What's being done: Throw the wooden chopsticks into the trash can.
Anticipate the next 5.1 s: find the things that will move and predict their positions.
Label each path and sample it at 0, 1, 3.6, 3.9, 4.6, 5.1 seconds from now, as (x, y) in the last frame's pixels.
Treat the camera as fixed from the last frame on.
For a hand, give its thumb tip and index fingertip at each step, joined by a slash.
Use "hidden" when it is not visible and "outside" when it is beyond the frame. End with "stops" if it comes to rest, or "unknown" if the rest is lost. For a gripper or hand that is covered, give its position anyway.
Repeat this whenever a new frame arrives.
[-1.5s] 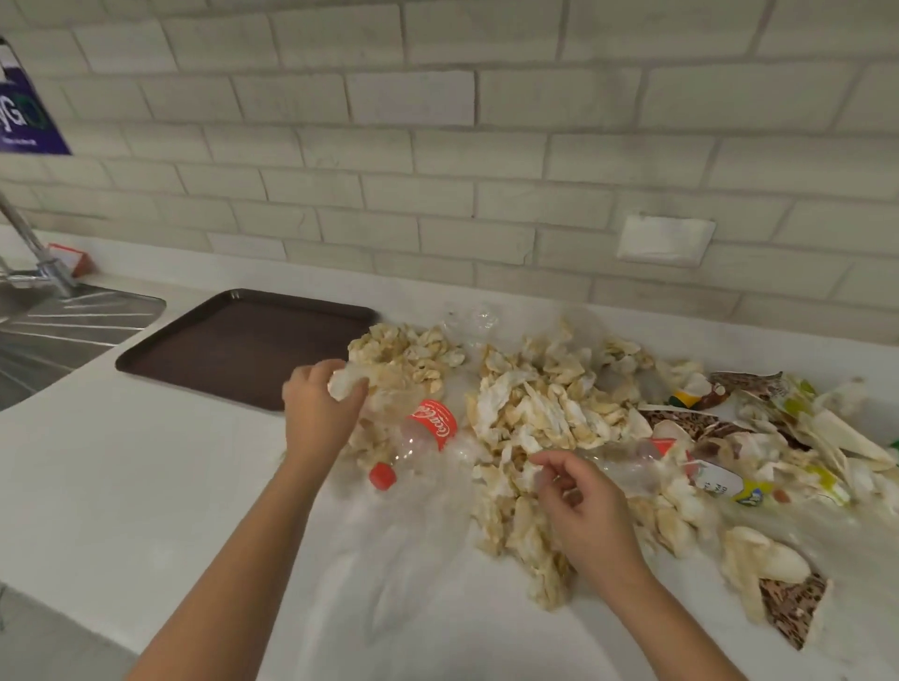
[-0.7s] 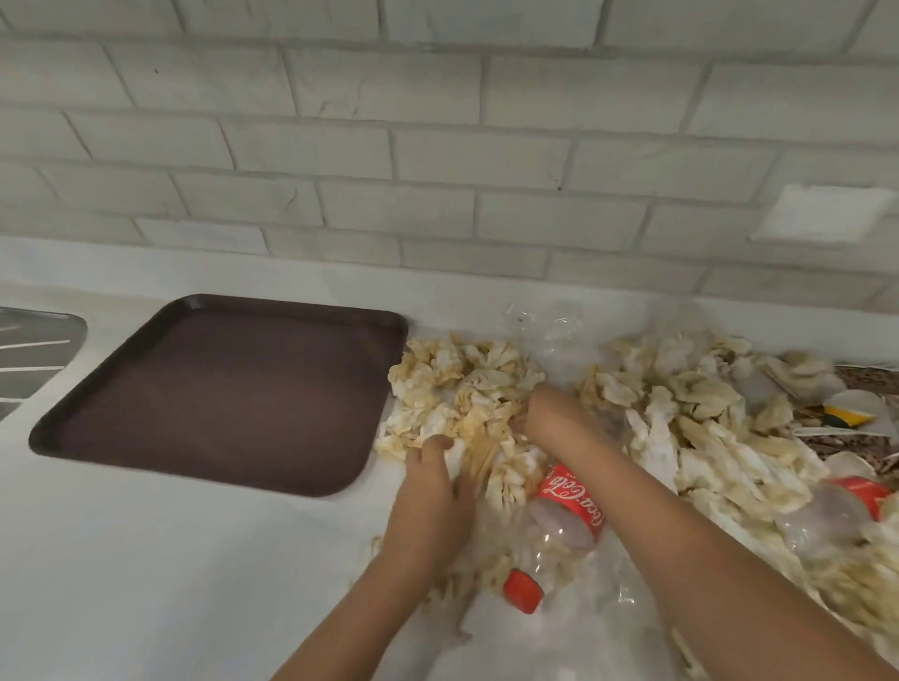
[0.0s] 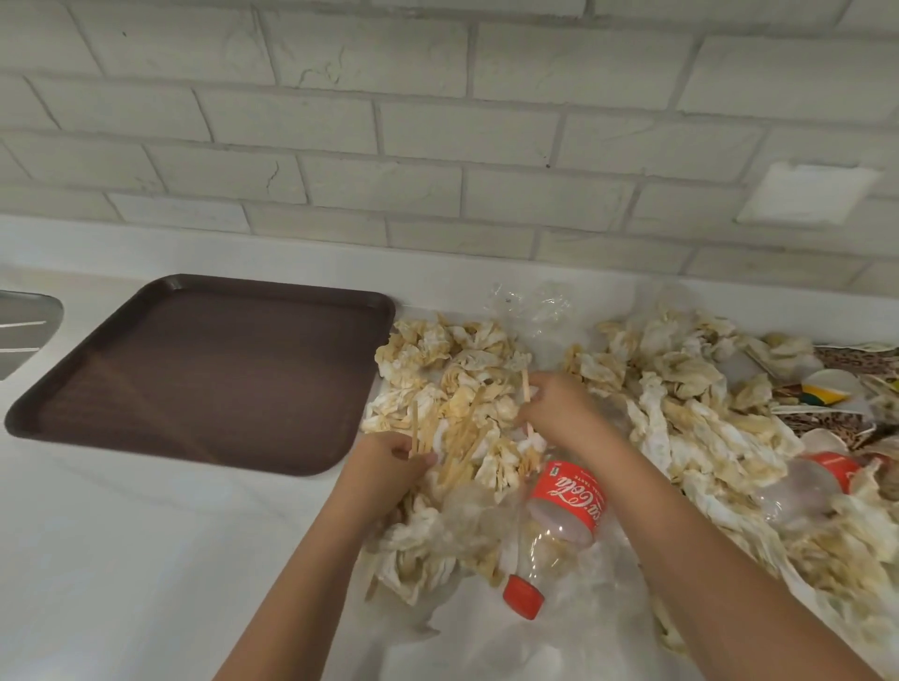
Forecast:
bundle of wooden chopsticks: (449, 442) (346, 383) (408, 437) (439, 534) outside outside
few wooden chopsticks: hidden hidden (666, 351) (716, 486) outside outside
left hand: (435, 452)/(399, 463) (357, 368)/(366, 362) (395, 378)/(423, 353) (421, 435)/(443, 437) outside outside
right hand: (518, 406)/(511, 386) (477, 404)/(478, 399) (637, 320)/(635, 344) (668, 439)/(640, 448) outside outside

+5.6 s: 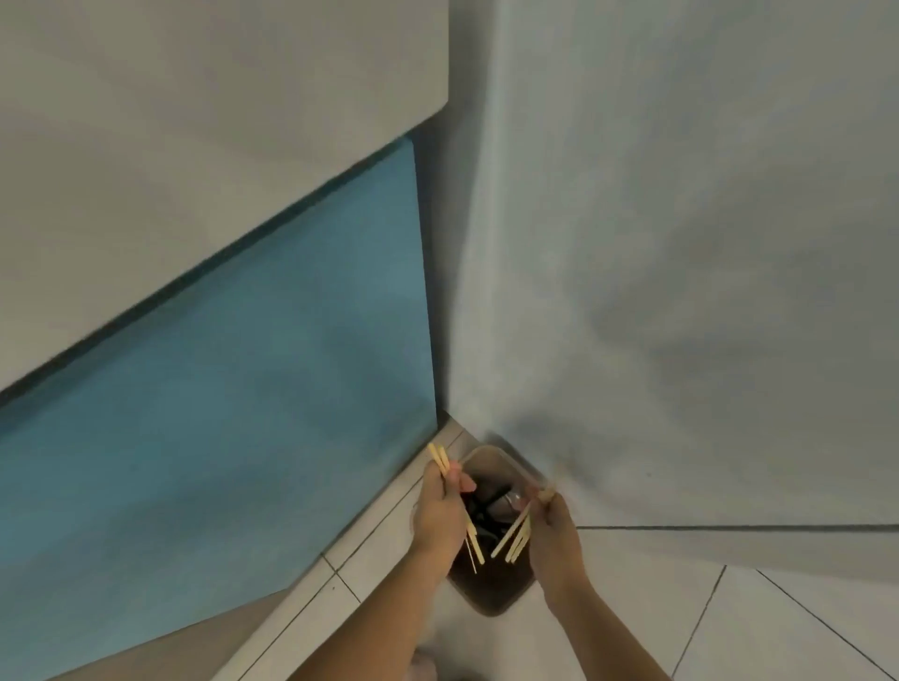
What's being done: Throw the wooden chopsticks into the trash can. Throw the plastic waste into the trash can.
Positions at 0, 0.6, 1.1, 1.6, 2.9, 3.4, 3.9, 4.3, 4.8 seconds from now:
bundle of wooden chopsticks: (458, 508) (404, 599) hidden hidden hidden hidden hidden hidden hidden
few wooden chopsticks: (517, 531) (426, 601) hidden hidden hidden hidden hidden hidden hidden
left hand: (451, 469)/(465, 472) (347, 587)/(366, 570) unknown
right hand: (533, 501)/(520, 493) (438, 533)/(439, 502) unknown

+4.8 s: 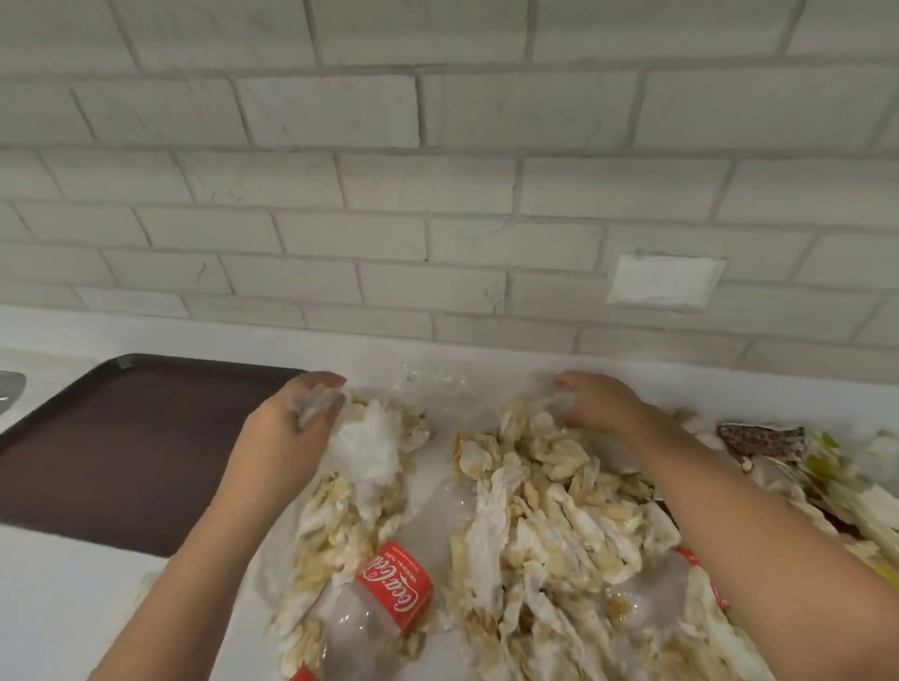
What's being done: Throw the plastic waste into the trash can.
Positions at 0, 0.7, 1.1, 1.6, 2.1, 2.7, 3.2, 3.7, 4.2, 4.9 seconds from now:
whitish translucent plastic bag: (351, 442) (436, 450) (443, 402) (430, 473) outside outside outside outside outside outside
clear crumpled plastic wrap: (555, 404) (627, 411) (649, 390) (788, 544) outside outside outside outside outside outside
left hand: (340, 393)/(344, 376) (428, 389)/(428, 388) (416, 340)/(426, 362) (487, 419)/(454, 373) (699, 573)/(653, 504) outside outside (638, 668)/(629, 570) outside outside
right hand: (550, 416)/(556, 378) (616, 391)/(629, 380) (657, 361)/(654, 349) (869, 496)/(846, 450) outside outside outside outside outside/(789, 592) outside

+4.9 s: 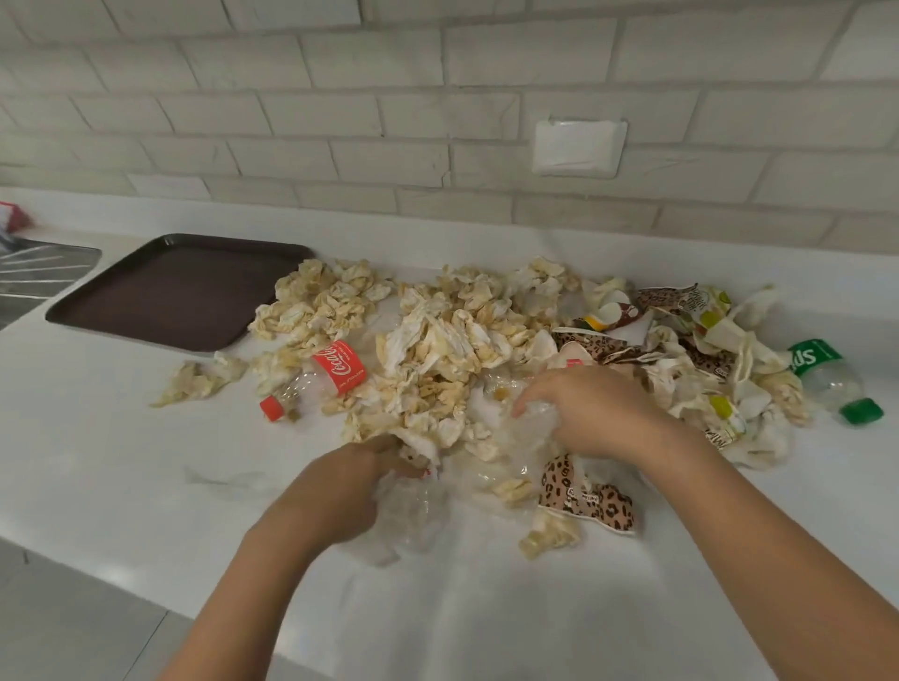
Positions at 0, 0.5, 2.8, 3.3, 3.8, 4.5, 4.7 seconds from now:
whitish translucent plastic bag: (405, 513) (368, 498) hidden (347, 407) (443, 426) (366, 313) (452, 337)
clear crumpled plastic wrap: (520, 442) (413, 490) (509, 377) (497, 444) (597, 370) (583, 360) (539, 365)
left hand: (364, 481)/(430, 463) (335, 469)/(390, 452) unknown
right hand: (568, 418)/(503, 402) (407, 486)/(415, 455) (484, 330)/(495, 287) (477, 409)/(480, 397) (574, 343)/(602, 325) (540, 354)/(580, 295) (495, 353)/(525, 317)

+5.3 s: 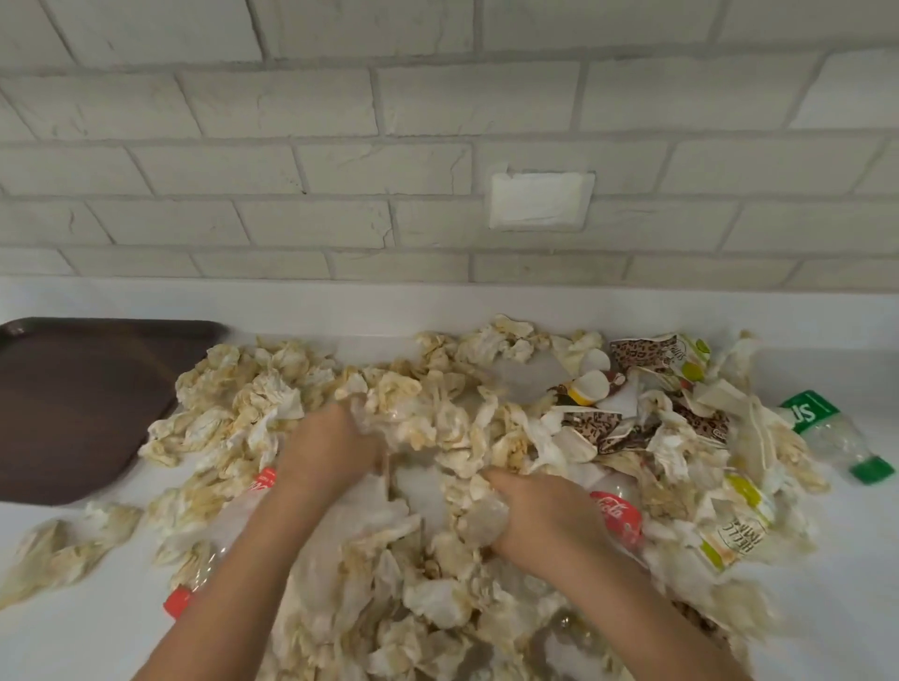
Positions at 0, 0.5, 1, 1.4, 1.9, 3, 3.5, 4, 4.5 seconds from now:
whitish translucent plastic bag: (358, 491) (363, 398) (566, 444) (523, 439) (492, 438) outside outside outside outside
clear crumpled plastic wrap: (485, 527) (526, 491) (665, 539) (694, 539) (739, 498) (789, 679) (781, 642) (589, 607) outside
left hand: (372, 435)/(367, 402) (403, 385)/(350, 316) (609, 458)/(582, 394) (531, 437)/(518, 402) (516, 427)/(499, 343) outside outside (419, 666)/(405, 627) (377, 591)/(374, 599)
right hand: (489, 514)/(477, 471) (508, 474)/(540, 378) (651, 550)/(659, 524) (681, 545)/(677, 482) (755, 498)/(778, 424) (818, 651)/(825, 623) (821, 630)/(836, 595) (582, 574)/(584, 547) outside/(602, 594)

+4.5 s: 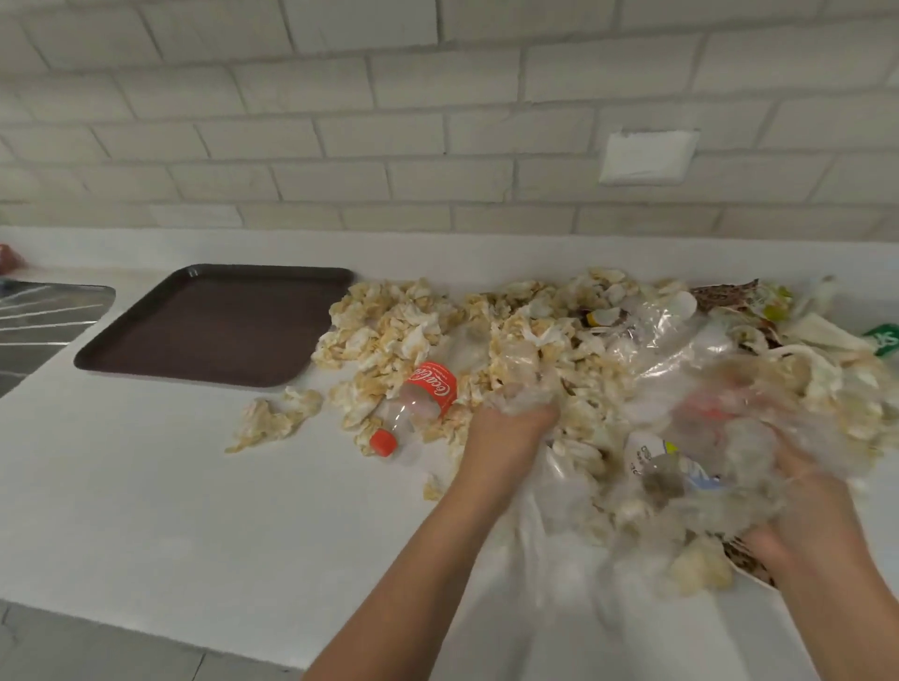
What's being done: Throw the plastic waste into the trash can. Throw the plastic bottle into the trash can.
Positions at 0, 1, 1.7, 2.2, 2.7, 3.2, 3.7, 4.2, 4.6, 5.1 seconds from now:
whitish translucent plastic bag: (534, 463) outside outside outside hidden hidden hidden hidden hidden outside
clear crumpled plastic wrap: (709, 449) outside outside outside hidden hidden hidden hidden hidden outside
small Coca-Cola bottle: (681, 442) (681, 442) (681, 442) (681, 442) (681, 442) (681, 442) (685, 415) (721, 364) (748, 393) outside
Sprite bottle with green cap: (884, 341) (884, 341) (884, 341) (884, 341) (884, 341) (884, 341) (884, 341) outside outside outside
left hand: (556, 403)/(559, 402) outside outside outside outside (882, 591)/(893, 594) (703, 436)/(662, 383) (755, 395)/(691, 332) (799, 404)/(728, 364) outside
right hand: (811, 439)/(732, 387) outside outside outside outside outside outside outside outside outside

